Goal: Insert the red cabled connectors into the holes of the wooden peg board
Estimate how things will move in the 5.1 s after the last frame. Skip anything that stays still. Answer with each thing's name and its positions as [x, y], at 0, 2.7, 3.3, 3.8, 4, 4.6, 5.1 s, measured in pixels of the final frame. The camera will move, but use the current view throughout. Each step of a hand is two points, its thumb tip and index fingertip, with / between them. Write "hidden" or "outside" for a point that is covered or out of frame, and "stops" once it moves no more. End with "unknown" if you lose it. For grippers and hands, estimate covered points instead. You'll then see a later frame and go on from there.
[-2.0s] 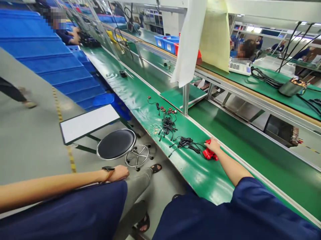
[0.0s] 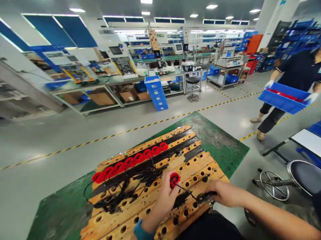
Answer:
red connector with black cable: [175, 180] hidden hidden hidden hidden [198, 147] hidden
red connector with black cable: hidden hidden hidden hidden hidden [253, 184] [183, 133]
right hand: [212, 199]/[206, 199] outside unknown

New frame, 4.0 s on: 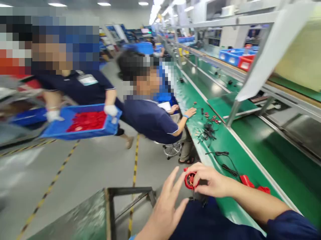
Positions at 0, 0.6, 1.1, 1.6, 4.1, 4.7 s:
red connector with black cable: [191, 180] outside hidden outside hidden hidden
red connector with black cable: [246, 181] hidden hidden hidden [235, 149] [142, 233]
left hand: [182, 197]/[183, 175] outside unknown
right hand: [195, 192]/[197, 189] outside unknown

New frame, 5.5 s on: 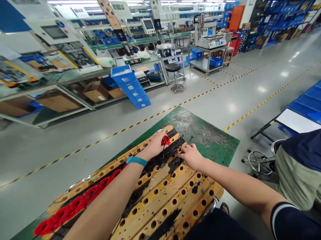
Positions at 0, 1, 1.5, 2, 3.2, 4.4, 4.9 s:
right hand: [182, 159]/[179, 160] [270, 209]/[267, 205] unknown

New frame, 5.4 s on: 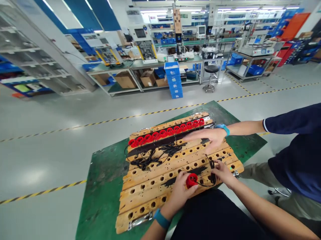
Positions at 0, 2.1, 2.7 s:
red connector with black cable: [192, 181] [203, 122] [205, 121]
left hand: [197, 185]/[195, 178] [203, 122]/[203, 118] [168, 168]/[163, 168]
right hand: [211, 170]/[211, 162] [214, 138]/[212, 132] [210, 139]/[208, 137]

